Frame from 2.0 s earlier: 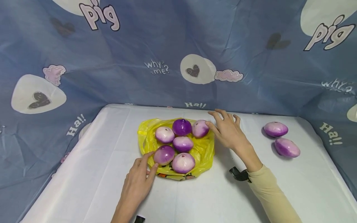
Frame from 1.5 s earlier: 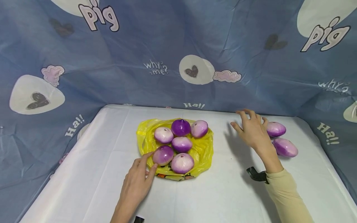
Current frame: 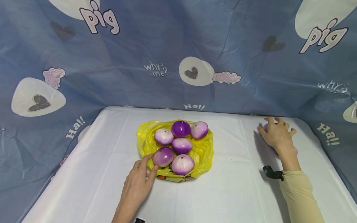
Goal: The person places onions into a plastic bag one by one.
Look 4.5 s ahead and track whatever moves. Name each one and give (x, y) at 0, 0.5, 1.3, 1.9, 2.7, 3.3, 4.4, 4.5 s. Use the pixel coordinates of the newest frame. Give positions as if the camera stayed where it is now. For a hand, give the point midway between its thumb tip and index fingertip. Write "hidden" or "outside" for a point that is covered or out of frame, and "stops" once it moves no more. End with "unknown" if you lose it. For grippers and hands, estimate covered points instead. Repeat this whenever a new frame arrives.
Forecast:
purple and white onion: hidden (271, 129) (263, 128) (244, 127) (215, 139) (202, 146) (197, 151) (197, 151)
right hand: (258, 123) (259, 126) (250, 124) (231, 125) (203, 139) (189, 146) (184, 151) (184, 151)

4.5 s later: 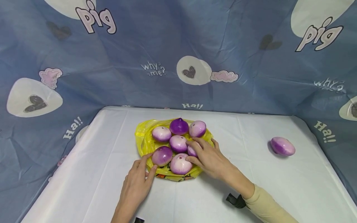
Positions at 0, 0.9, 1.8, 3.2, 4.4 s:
purple and white onion: (283, 146) (283, 146) (283, 146) hidden (269, 142)
right hand: (183, 150) (182, 151) (211, 136) (259, 133) (255, 140)

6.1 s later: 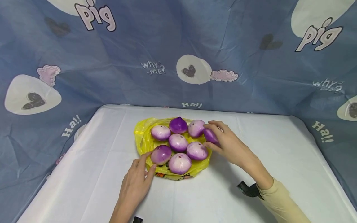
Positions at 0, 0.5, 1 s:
purple and white onion: (212, 136) (195, 135) (189, 134)
right hand: (200, 136) (184, 136) (177, 135)

